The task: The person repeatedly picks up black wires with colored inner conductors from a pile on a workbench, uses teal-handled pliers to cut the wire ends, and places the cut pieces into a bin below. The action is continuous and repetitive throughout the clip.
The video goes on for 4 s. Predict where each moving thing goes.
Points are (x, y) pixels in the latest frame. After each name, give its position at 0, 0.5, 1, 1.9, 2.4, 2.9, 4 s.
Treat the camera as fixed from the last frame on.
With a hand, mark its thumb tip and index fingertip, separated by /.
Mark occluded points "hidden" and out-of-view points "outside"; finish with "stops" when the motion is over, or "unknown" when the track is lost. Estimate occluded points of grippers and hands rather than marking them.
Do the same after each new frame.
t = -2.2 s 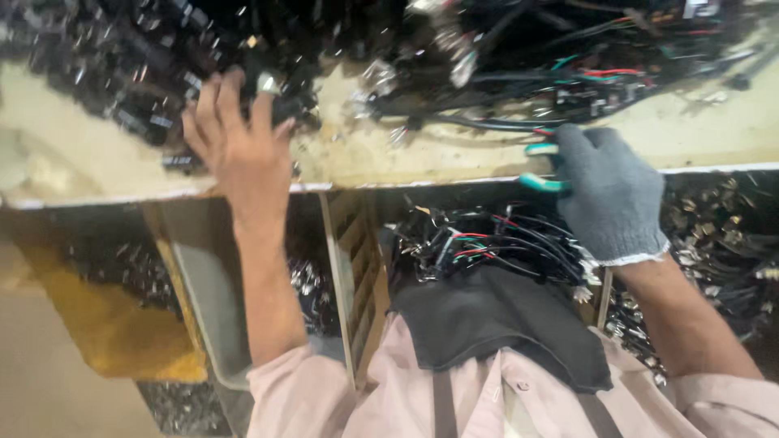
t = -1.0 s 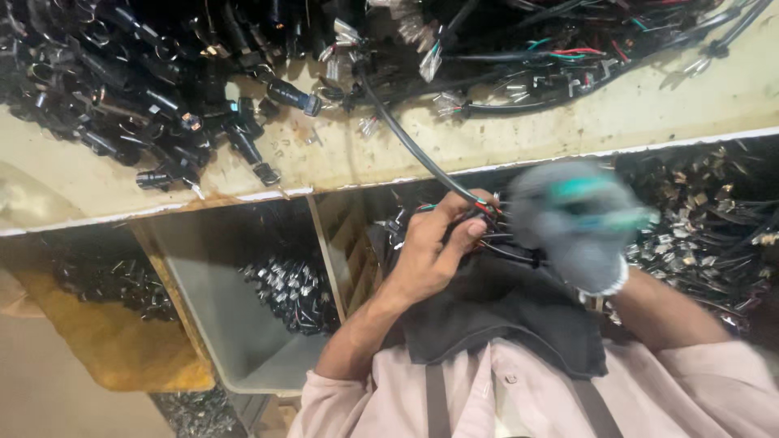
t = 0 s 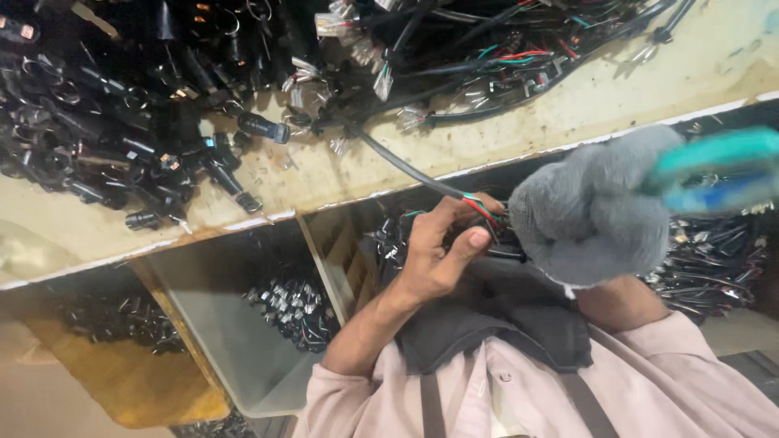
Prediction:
teal-handled pliers: (682, 180) (491, 260) (659, 184) (508, 186) (507, 297) (626, 208) (537, 143)
black cable with colored wires: (408, 168) (391, 164) (396, 188) hidden hidden hidden hidden
black cable with colored wires: hidden hidden hidden (448, 122) (387, 145) (393, 176) (377, 199)
black cable with colored wires: hidden hidden hidden hidden (420, 111) (420, 111) (434, 134)
black ignition switch: (472, 231) (446, 231) (471, 247) hidden hidden hidden hidden
black ignition switch: hidden hidden hidden (281, 202) (452, 244) (456, 255) hidden
left hand: (484, 234)/(492, 208) (464, 232)/(476, 208) (473, 255)/(482, 226) (325, 221)/(283, 187) (464, 244)/(480, 209) (472, 264)/(473, 236) (309, 230)/(293, 200)
right hand: (581, 218)/(571, 188) (483, 270)/(477, 233) (592, 226)/(587, 217) (525, 170)/(521, 153) (509, 261)/(502, 254) (531, 242)/(515, 219) (527, 162)/(534, 125)

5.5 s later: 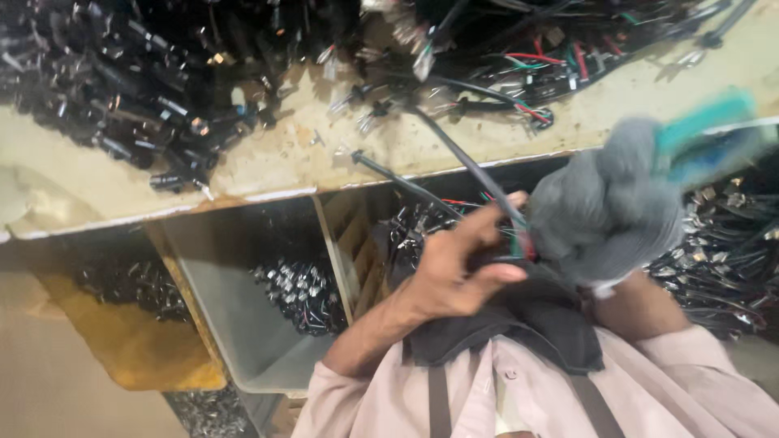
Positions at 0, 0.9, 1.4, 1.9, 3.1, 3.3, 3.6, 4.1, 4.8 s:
teal-handled pliers: (679, 152) (591, 148) (531, 209) (647, 222) (564, 134) (589, 109) (563, 127) (539, 136) (611, 114)
black cable with colored wires: (481, 91) (507, 142) (416, 143) (416, 171) hidden hidden hidden hidden hidden
black cable with colored wires: hidden hidden hidden hidden (504, 104) (504, 104) (504, 104) (510, 82) (501, 103)
black ignition switch: hidden (432, 197) (475, 220) (477, 241) hidden hidden hidden hidden hidden
heap of black ignition switches: (146, 73) (146, 73) (146, 73) (146, 73) (146, 73) (110, 89) (146, 92) (170, 84) (139, 26)
left hand: (519, 264)/(518, 214) (420, 232)/(430, 161) (495, 222)/(490, 183) (492, 248)/(495, 219) (305, 73)/(252, 25) (142, 113)/(56, 98) (225, 99)/(156, 105) (279, 122)/(249, 100) (342, 168)/(370, 126)
right hand: (558, 191)/(558, 178) (540, 173)/(545, 154) (502, 203)/(502, 198) (526, 236)/(534, 220) (551, 138)/(566, 114) (585, 112)/(606, 77) (545, 127)/(567, 98) (530, 139)/(547, 119) (548, 133)/(566, 134)

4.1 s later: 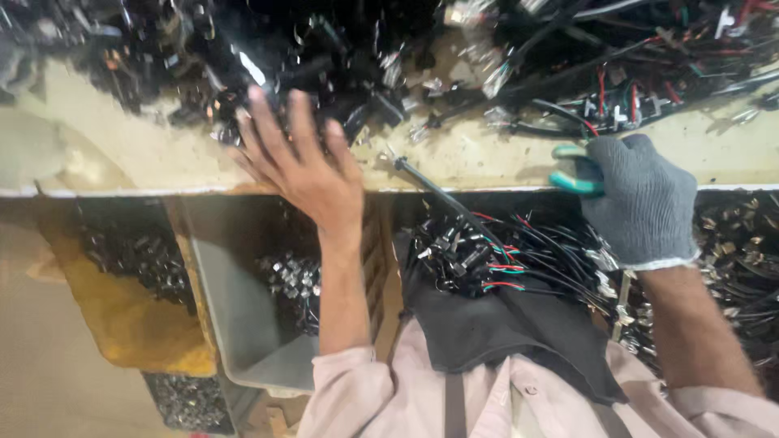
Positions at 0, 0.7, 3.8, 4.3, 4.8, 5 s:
teal-handled pliers: (582, 169) (662, 158) hidden hidden (527, 226) (577, 103)
black cable with colored wires: (562, 113) (554, 132) hidden hidden hidden hidden
heap of black ignition switches: (256, 67) (239, 9) stops
bundle of black cables: (615, 61) (615, 61) (620, 32) outside (597, 30) outside
left hand: (335, 118)/(308, 93) (401, 172)/(431, 136) (595, 74)/outside (600, 32)/outside (567, 91)/(585, 56) (582, 21)/outside
right hand: (572, 171)/(593, 153) (595, 168)/(613, 171) unknown

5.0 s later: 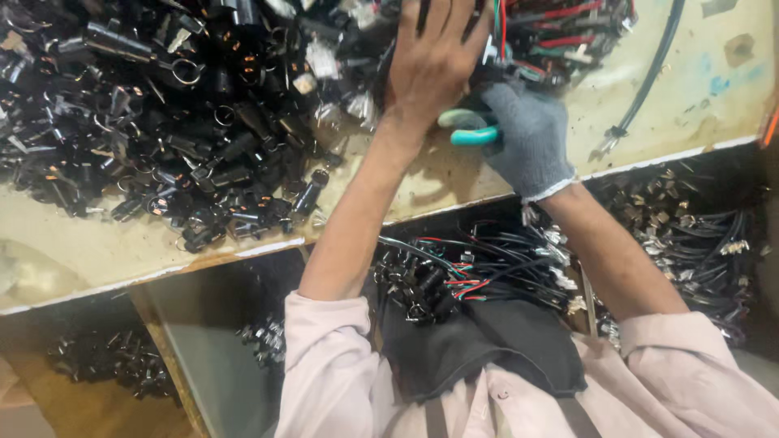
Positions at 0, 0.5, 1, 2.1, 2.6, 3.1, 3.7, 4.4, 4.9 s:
teal-handled pliers: (475, 128) (479, 92) (471, 199) (579, 225) (620, 144) (528, 108) (563, 172) (484, 210) (508, 217)
black cable with colored wires: hidden hidden (415, 115) (419, 171) (458, 222) hidden hidden hidden hidden
black cable with colored wires: hidden hidden hidden hidden hidden hidden (455, 161) (404, 187) (421, 177)
black ignition switch: hidden hidden hidden (449, 250) (501, 282) hidden hidden hidden hidden
black ignition switch: (310, 192) (310, 192) (310, 192) (310, 192) (310, 192) (310, 192) (275, 230) (443, 250) (436, 258)
bundle of black cables: (469, 43) (466, 66) (450, 103) stops
left hand: (463, 61)/(488, 1) (470, 122)/(473, 67) (398, 202)/(404, 189) (468, 255)/(465, 231) (485, 302)/(497, 259) (345, 234)/(331, 211) (307, 223)/(267, 213) (432, 260)/(462, 222) (457, 265)/(453, 237)
right hand: (469, 137)/(478, 118) (483, 104)/(512, 77) (464, 197)/(469, 179) (496, 244)/(496, 220) (509, 179)/(530, 141) (485, 124)/(500, 59) (570, 169)/(561, 138) (506, 200)/(486, 169) (506, 201)/(516, 194)

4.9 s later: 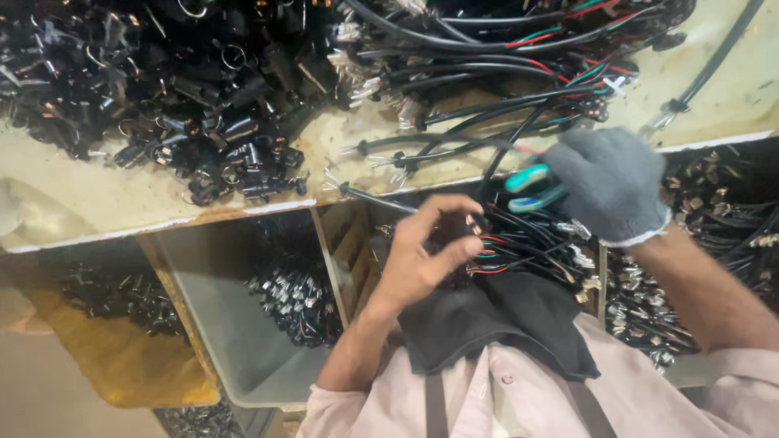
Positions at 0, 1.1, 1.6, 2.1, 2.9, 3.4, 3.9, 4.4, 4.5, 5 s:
teal-handled pliers: (536, 189) (702, 252) (608, 84) (589, 221) (556, 133) (544, 203) (745, 235) (775, 132) (677, 137) (498, 173)
black cable with colored wires: (444, 139) (431, 171) (548, 255) hidden hidden hidden hidden hidden hidden hidden
black cable with colored wires: hidden hidden hidden hidden (416, 109) (429, 140) (404, 163) (605, 286) hidden hidden
black cable with colored wires: hidden hidden hidden hidden hidden (487, 113) (487, 113) (487, 113) (487, 113) (433, 121)
black ignition switch: (455, 229) (482, 249) hidden hidden hidden hidden hidden hidden hidden hidden
black ignition switch: hidden hidden hidden hidden (399, 213) (473, 232) (479, 251) hidden hidden hidden
left hand: (478, 238)/(475, 207) (498, 255)/(497, 221) (489, 286)/(507, 243) (374, 142)/(368, 111) (405, 217)/(406, 189) (489, 242)/(487, 205) (492, 259)/(493, 228) (513, 289)/(537, 260) (491, 283)/(509, 254) (285, 129)/(286, 119)
right hand: (536, 171)/(548, 165) (554, 228)/(558, 223) (648, 76)/(625, 53) (556, 180)/(572, 138) (504, 177)/(504, 137) (502, 215)/(505, 201) (555, 238)/(568, 222) (623, 140)/(656, 107) (605, 129)/(616, 99) (512, 166)/(518, 153)

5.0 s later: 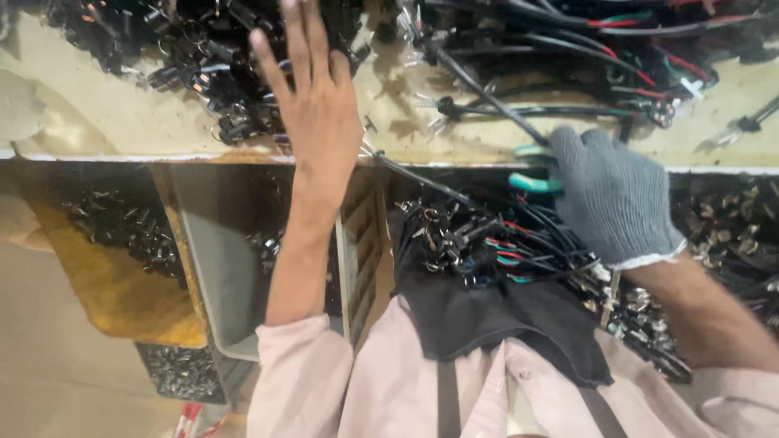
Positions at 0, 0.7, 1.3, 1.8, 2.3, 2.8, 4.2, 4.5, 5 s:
teal-handled pliers: (538, 168) (533, 291) outside (657, 134) (545, 194) (529, 164) outside (647, 99) (570, 161)
black cable with colored wires: (489, 97) (536, 98) (541, 134) hidden hidden hidden hidden hidden hidden
black cable with colored wires: (536, 112) (536, 112) (536, 112) (542, 104) (464, 118) (462, 144) (494, 202) (560, 228) hidden
black ignition switch: hidden (495, 233) (526, 261) hidden hidden hidden hidden hidden hidden
black ignition switch: hidden hidden hidden hidden (354, 21) (491, 213) (532, 285) hidden hidden
left hand: (331, 82)/(335, 71) (516, 239)/(536, 189) (542, 281)/(564, 242) (451, 204)/(450, 173) (377, 35)/outside (507, 214)/(520, 191) (560, 296)/(573, 241) (477, 232)/(496, 187) (360, 108)/(335, 78)
right hand: (554, 163)/(563, 150) (537, 243)/(521, 224) (583, 223)/(594, 194) (660, 132)/(681, 121) (555, 191)/(558, 153) (557, 166)/(558, 145) (636, 209)/(641, 215) (648, 115)/(677, 109) (598, 159)/(603, 135)

